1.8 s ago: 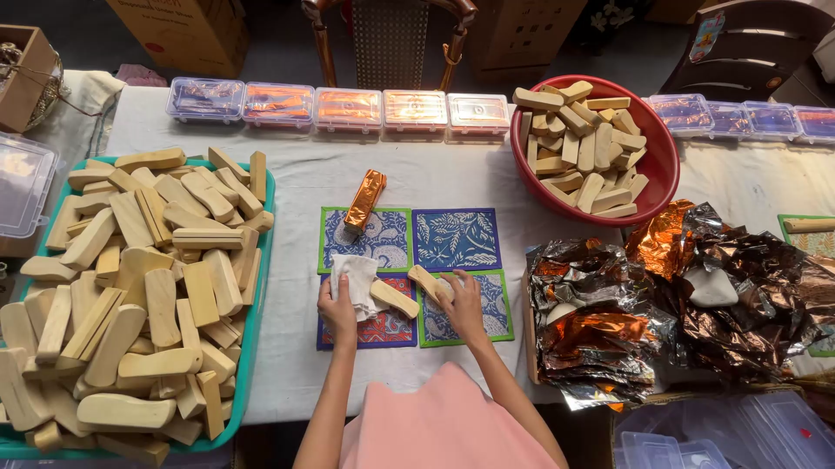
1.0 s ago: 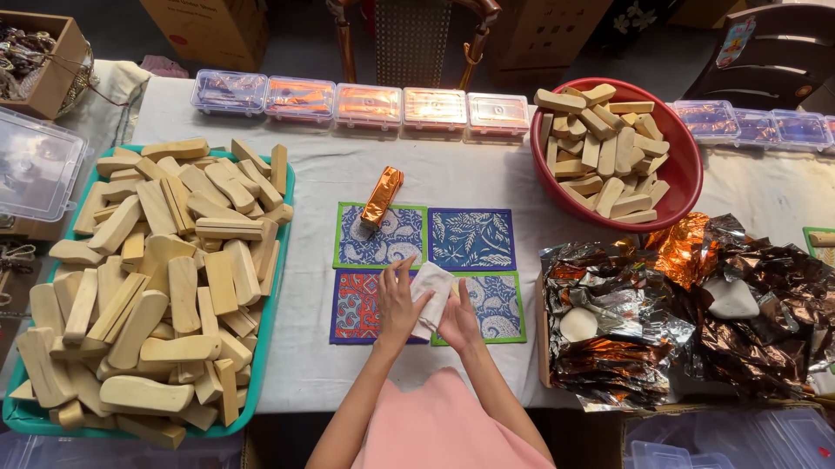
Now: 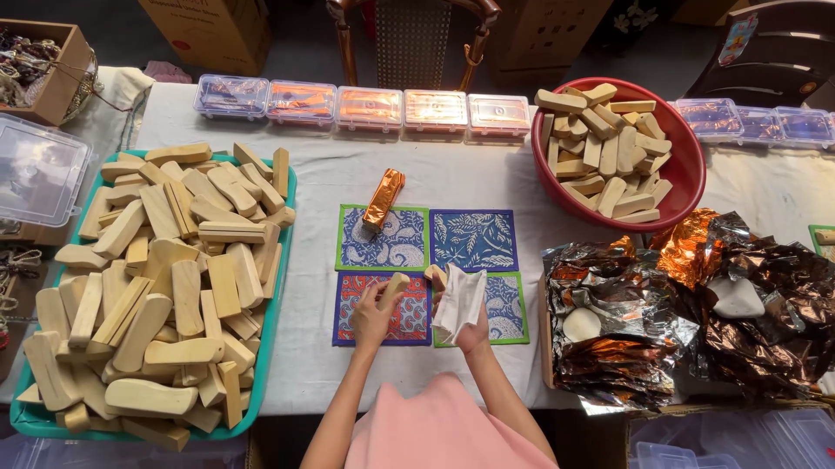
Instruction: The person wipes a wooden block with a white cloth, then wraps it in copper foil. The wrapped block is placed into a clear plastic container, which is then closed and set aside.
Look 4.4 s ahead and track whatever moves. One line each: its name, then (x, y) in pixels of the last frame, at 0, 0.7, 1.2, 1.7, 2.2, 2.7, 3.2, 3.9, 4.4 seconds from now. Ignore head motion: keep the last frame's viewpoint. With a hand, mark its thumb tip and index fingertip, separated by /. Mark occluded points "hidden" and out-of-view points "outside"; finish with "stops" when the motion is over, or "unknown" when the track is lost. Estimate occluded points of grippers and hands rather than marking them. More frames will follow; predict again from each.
white cloth: (459, 302) (463, 301) (425, 297) (429, 299) (435, 278) (449, 304) (443, 302) (438, 267) (423, 298)
pale wooden block: (393, 289) (394, 284) (406, 278) (391, 285) (413, 282) (435, 291) (425, 275) (450, 294) (419, 275)
left hand: (406, 298)/(391, 285) (397, 290)/(390, 284) (409, 285)/(399, 276) (390, 279)/(397, 274) (433, 294)/(408, 269) (440, 302)/(431, 276) (433, 285)/(424, 261) (447, 320)/(443, 284) (431, 305)/(397, 258)
right hand: (477, 281)/(451, 265) (475, 275)/(452, 259) (480, 278)/(432, 264) (432, 296)/(433, 266) (451, 282)/(446, 269) (466, 285)/(433, 278) (452, 283)/(425, 274) (468, 270)/(454, 265) (438, 280)/(427, 275)

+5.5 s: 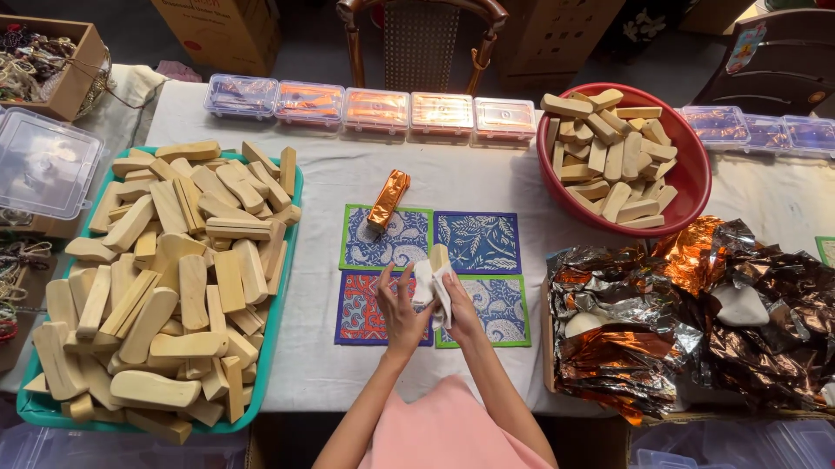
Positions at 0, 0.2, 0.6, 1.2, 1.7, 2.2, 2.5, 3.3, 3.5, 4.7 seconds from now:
white cloth: (429, 288) (436, 298) (458, 273) (435, 301) (446, 268) (424, 286) (442, 293) (444, 296) (441, 301) (446, 291)
pale wooden block: (440, 262) (423, 265) (457, 297) (421, 272) (430, 288) (432, 258) (411, 277) (423, 271) (425, 282) (419, 279)
left hand: (441, 302)/(410, 266) (437, 299)/(392, 251) (442, 308)/(442, 295) (426, 296)/(406, 253) (416, 292)/(412, 281) (435, 298)/(398, 261) (425, 283)/(391, 245) (440, 300)/(402, 253) (423, 288)/(419, 265) (439, 305)/(423, 276)
right hand: (449, 275)/(439, 263) (444, 278)/(431, 276) (484, 267)/(467, 266) (442, 282)/(431, 275) (464, 270)/(455, 262) (442, 278)/(433, 268) (448, 280)/(438, 276) (447, 277)/(439, 272) (448, 280)/(440, 279) (442, 285)/(435, 289)

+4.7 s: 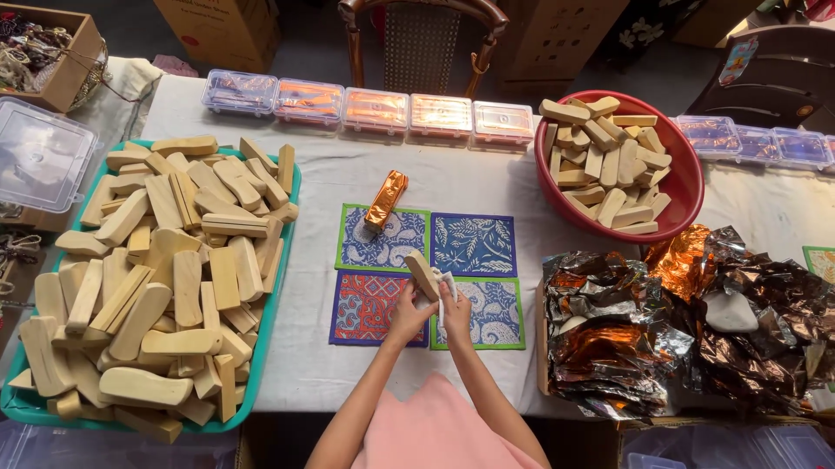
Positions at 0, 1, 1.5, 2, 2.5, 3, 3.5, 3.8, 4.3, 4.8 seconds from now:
white cloth: (446, 289) (445, 275) (448, 280) (452, 270) (429, 281) (448, 290) (451, 276) (439, 281) (441, 289) (469, 276)
pale wooden block: hidden hidden (433, 285) (443, 284) (444, 259) (431, 279) (457, 301) (450, 297) (429, 269) (461, 299)
left hand: (440, 303)/(424, 275) (414, 290)/(401, 268) (431, 287)/(428, 277) (430, 290)/(427, 281) (443, 298)/(410, 267) (431, 270)/(423, 247) (454, 329)/(446, 279) (453, 329)/(425, 268) (443, 304)/(410, 251) (443, 305)/(443, 287)
right hand: (443, 283)/(435, 287) (441, 286)/(446, 262) (446, 280)/(444, 284) (477, 269)/(467, 255) (450, 275)/(443, 272) (448, 277)/(438, 278) (475, 271)/(460, 269) (462, 276)/(447, 274) (444, 284)/(438, 277) (492, 272)/(483, 269)

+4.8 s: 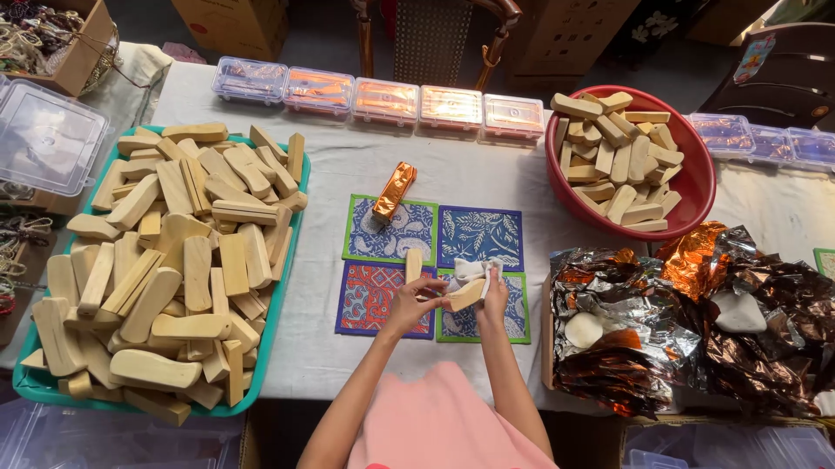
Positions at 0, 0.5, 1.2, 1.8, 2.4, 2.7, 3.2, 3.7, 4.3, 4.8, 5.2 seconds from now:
white cloth: (472, 272) (433, 284) (457, 263) (428, 290) (451, 293) (460, 289) (498, 263) (538, 250) stops
pale wooden block: (465, 294) (440, 258) (466, 280) (444, 264) (426, 278) (435, 283) (436, 274) (436, 275) (414, 265) (435, 269) (440, 274)
left hand: (447, 300)/(447, 282) (445, 292)/(411, 248) (454, 305)/(454, 285) (438, 297)/(416, 266) (428, 280)/(411, 262) (435, 285)/(415, 267) (435, 290)/(434, 261) (432, 292)/(435, 262) (414, 268)/(399, 243) (439, 281)/(426, 252) (429, 283)/(419, 261)
right hand: (496, 268)/(487, 265) (452, 273)/(445, 268) (484, 260)/(473, 255) (450, 278)/(441, 273) (455, 281)/(447, 282) (465, 280)/(458, 278) (493, 263)/(509, 255) (493, 265)/(520, 248) (449, 342)/(457, 303) (450, 293)/(452, 272) (447, 287)/(450, 264)

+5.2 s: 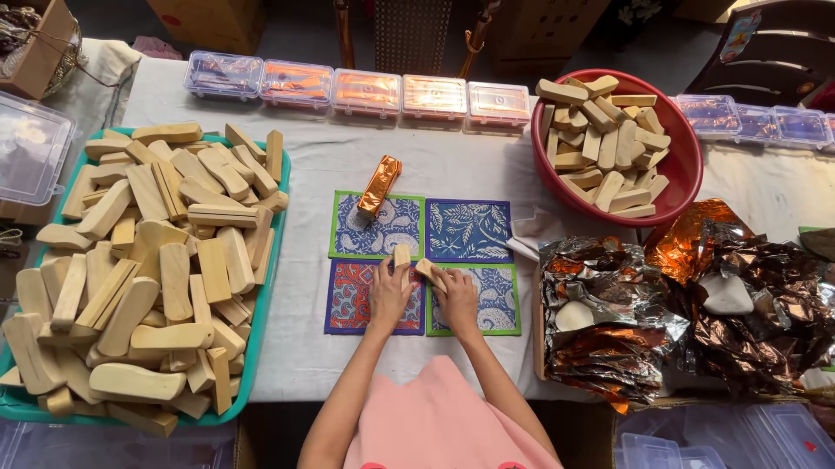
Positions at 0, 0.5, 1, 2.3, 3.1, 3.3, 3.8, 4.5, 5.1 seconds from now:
white cloth: (524, 244) (524, 244) (524, 244) (524, 244) (524, 244) (524, 244) (524, 244) (524, 244) (549, 228)
pale wooden block: (402, 259) (400, 265) (416, 270) (431, 283) (416, 263) (421, 262) (417, 264) (433, 274) (431, 275)
left hand: (416, 280)/(405, 258) (400, 278)/(390, 261) (416, 278)/(411, 262) (431, 286)/(420, 265) (414, 270)/(410, 259) (423, 273)/(418, 259) (423, 276)/(413, 263) (422, 292)/(425, 264) (414, 295)/(416, 267)
right hand: (435, 283)/(437, 261) (434, 281)/(443, 261) (432, 275)/(436, 259) (444, 274)/(447, 259) (442, 276)/(445, 260) (431, 278)/(438, 260) (430, 280)/(431, 267) (477, 262)/(498, 244) (506, 225)/(538, 214)

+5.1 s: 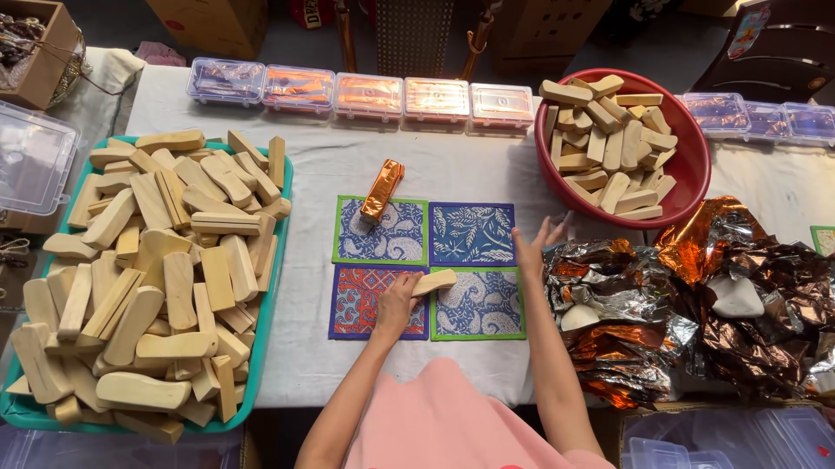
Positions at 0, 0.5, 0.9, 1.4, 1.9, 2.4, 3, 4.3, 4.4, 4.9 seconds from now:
copper foil sheet: hidden hidden hidden hidden hidden hidden hidden (616, 290) (620, 287) (602, 298)
left hand: (418, 300)/(421, 272) (414, 292)/(422, 268) (412, 289)/(417, 265) (409, 290)/(412, 265) (413, 292)/(410, 257) (409, 287)/(411, 261) (409, 285)/(414, 260) (388, 293)/(381, 277) stops
right hand: (511, 228)/(543, 216) (438, 298)/(440, 269) (447, 290)/(441, 266) (449, 289)/(446, 267) (443, 294)/(441, 260) (448, 287)/(445, 265) (450, 289)/(446, 267) (603, 310)/(613, 310) (611, 303)/(620, 304) (591, 298)/(595, 297)

